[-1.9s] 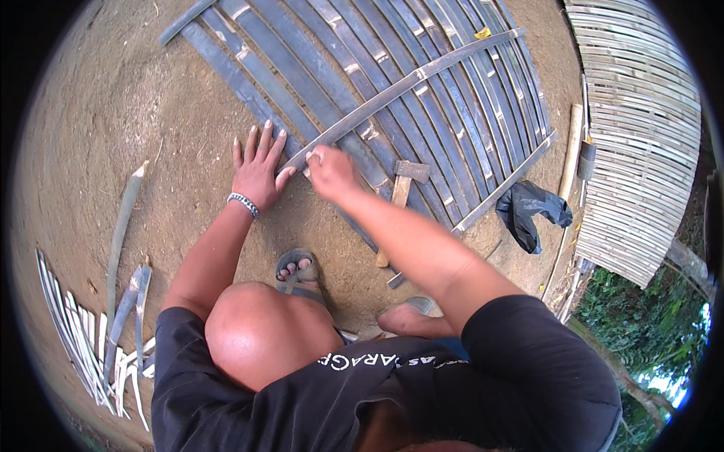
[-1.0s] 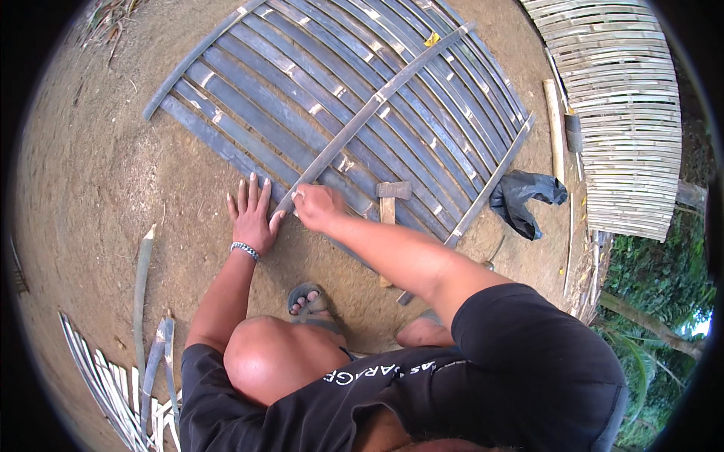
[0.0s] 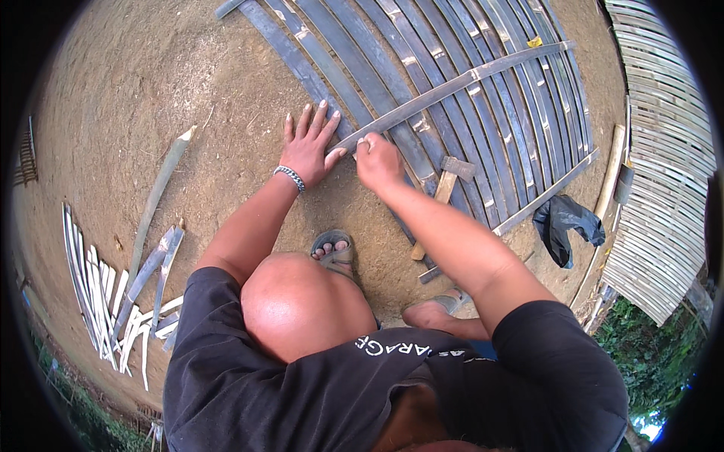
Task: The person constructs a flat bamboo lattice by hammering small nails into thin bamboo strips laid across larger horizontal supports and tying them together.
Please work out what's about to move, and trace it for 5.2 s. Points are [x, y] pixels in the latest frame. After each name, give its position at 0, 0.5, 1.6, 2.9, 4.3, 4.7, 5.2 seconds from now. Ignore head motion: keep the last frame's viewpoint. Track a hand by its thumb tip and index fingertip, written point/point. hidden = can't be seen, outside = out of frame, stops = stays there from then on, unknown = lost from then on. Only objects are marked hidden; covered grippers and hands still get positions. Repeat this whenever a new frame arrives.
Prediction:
black plastic bag: [566, 226] [566, 226] [566, 226] [566, 226] [566, 226] [566, 226] [547, 203]
right hand: [361, 140]/[363, 145] [352, 145]/[355, 156] [354, 145]/[356, 152] [361, 147]/[369, 149] [450, 222]/[448, 218] [573, 247]/[568, 248] [553, 203]/[552, 207]

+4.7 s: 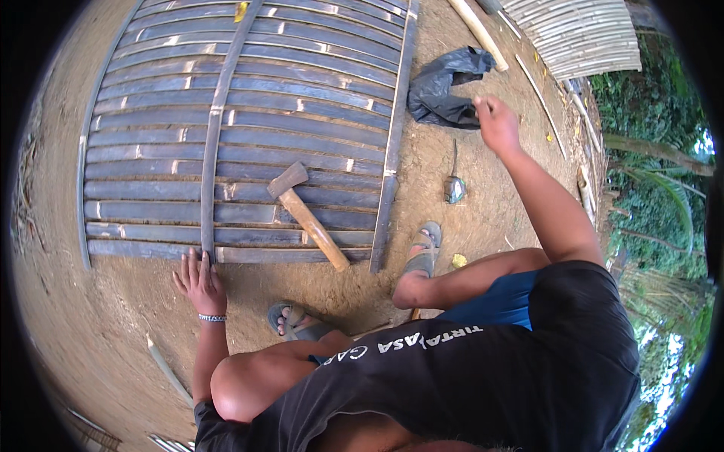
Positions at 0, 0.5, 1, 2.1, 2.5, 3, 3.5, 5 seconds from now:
black plastic bag: [445, 90] [425, 83] [437, 103] [436, 97] [433, 95] [420, 91] [454, 107] [450, 101]
left hand: [208, 269]/[199, 252] [208, 285]/[194, 259] [217, 287]/[199, 256] [213, 287]/[196, 257] [267, 240]/[265, 208] [413, 123]/[400, 112] [441, 74]/[430, 59] [450, 126]/[441, 115]
right hand: [471, 101]/[471, 105] [428, 78]/[433, 80] [417, 106]/[418, 96] [428, 94]/[421, 94] [431, 96]/[426, 96] [428, 69]/[425, 68] [473, 128]/[466, 124] [455, 106]/[450, 105]

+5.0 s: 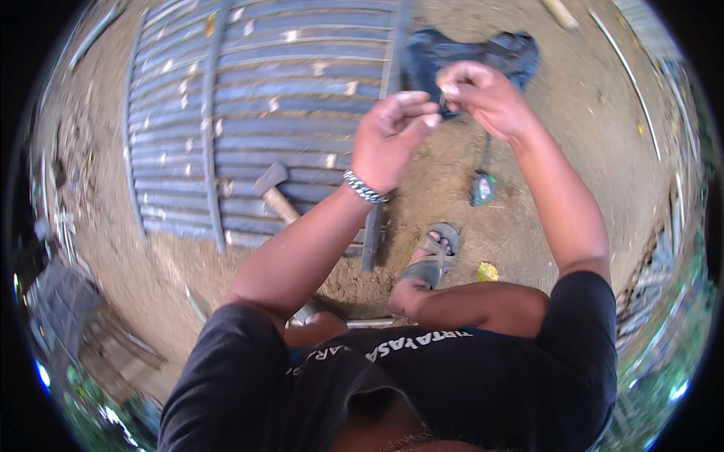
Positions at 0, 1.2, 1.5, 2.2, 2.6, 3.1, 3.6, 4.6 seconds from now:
wooden-handled hatchet: [279, 200] [307, 201] [306, 203] [234, 206] [236, 201] [222, 202] [230, 196] [213, 202]
small nail: [441, 98] [226, 201] [226, 197] [226, 195] [225, 195] [226, 192] [228, 194] hidden
left hand: [436, 121]/[431, 103] [225, 203]/[224, 202] [227, 199]/[225, 198] stops
right hand: [448, 89]/[445, 87] [323, 215]/[329, 197] [325, 215]/[329, 202] [267, 211]/[253, 193] [271, 207]/[256, 188] [258, 207]/[238, 190] [262, 198]/[244, 179] [246, 207]/[233, 190]

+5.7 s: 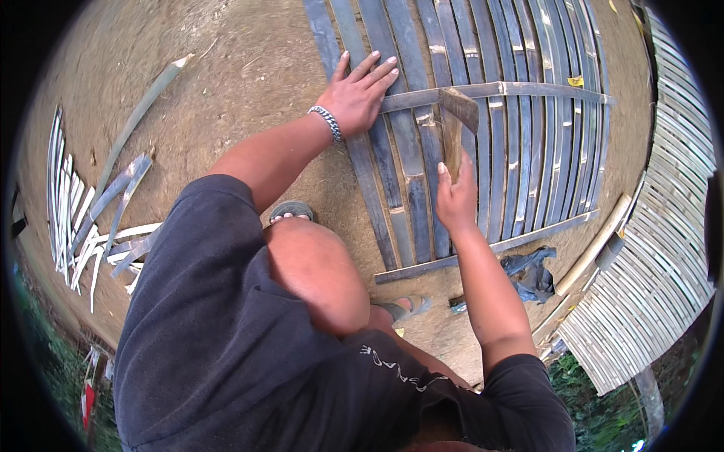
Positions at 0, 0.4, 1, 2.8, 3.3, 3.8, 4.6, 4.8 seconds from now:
wooden-handled hatchet: [454, 131] [453, 133] [455, 134] [322, 225] [348, 225] [340, 225] [334, 220] [383, 211]
dark bamboo lattice panel: [484, 92] [484, 92] [484, 92] [498, 102] [490, 100] [490, 98] [487, 108] [487, 108]
left hand: [376, 95]/[394, 69] [369, 89]/[378, 77] [307, 79]/[304, 60] [286, 94]/[330, 119] [339, 97]/[343, 85] [359, 88]/[365, 77] [320, 68]/[324, 53] [383, 98]/[385, 89]
right hand: [442, 166]/[456, 145] [430, 153]/[448, 144] [430, 153]/[450, 143] [341, 257]/[343, 241] [354, 256]/[357, 235] [351, 254]/[350, 234] [347, 257]/[347, 232] [380, 249]/[386, 229]

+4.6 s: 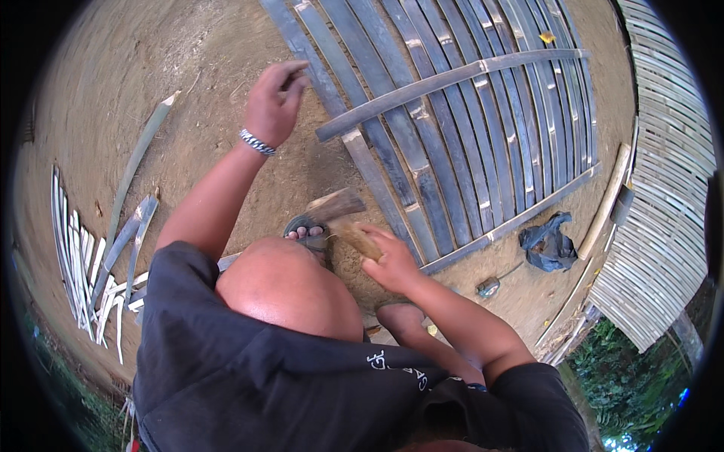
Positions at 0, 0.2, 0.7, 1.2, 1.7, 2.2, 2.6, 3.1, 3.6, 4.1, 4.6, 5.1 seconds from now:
wooden-handled hatchet: [348, 226] [394, 208] [425, 172] [427, 157] [427, 154] [433, 155] [424, 160] [432, 155] [421, 155] [421, 161] [419, 158] [417, 147]
small nail: hidden hidden hidden [400, 171] [403, 167] [394, 89] [384, 96] [380, 96] [378, 95] [377, 95] [377, 92] [384, 99]
left hand: [305, 80]/[307, 66] [371, 98]/[372, 88] [386, 104]/[381, 87] [392, 167]/[389, 148] [397, 167]/[397, 170] [392, 94]/[387, 90] [382, 99]/[378, 96] [378, 98]/[375, 96] [376, 98]/[373, 94] [376, 95]/[373, 93] [378, 93]/[374, 91] [382, 98]/[377, 95]
right hand: [368, 259]/[363, 236] [398, 246]/[401, 225] [406, 204]/[410, 197] [395, 177]/[406, 168] [394, 176]/[404, 164] [402, 177]/[410, 170] [399, 190]/[403, 188] [413, 185]/[416, 183] [404, 191]/[408, 189] [406, 196]/[411, 193] [406, 195]/[411, 190] [414, 184]/[423, 166]

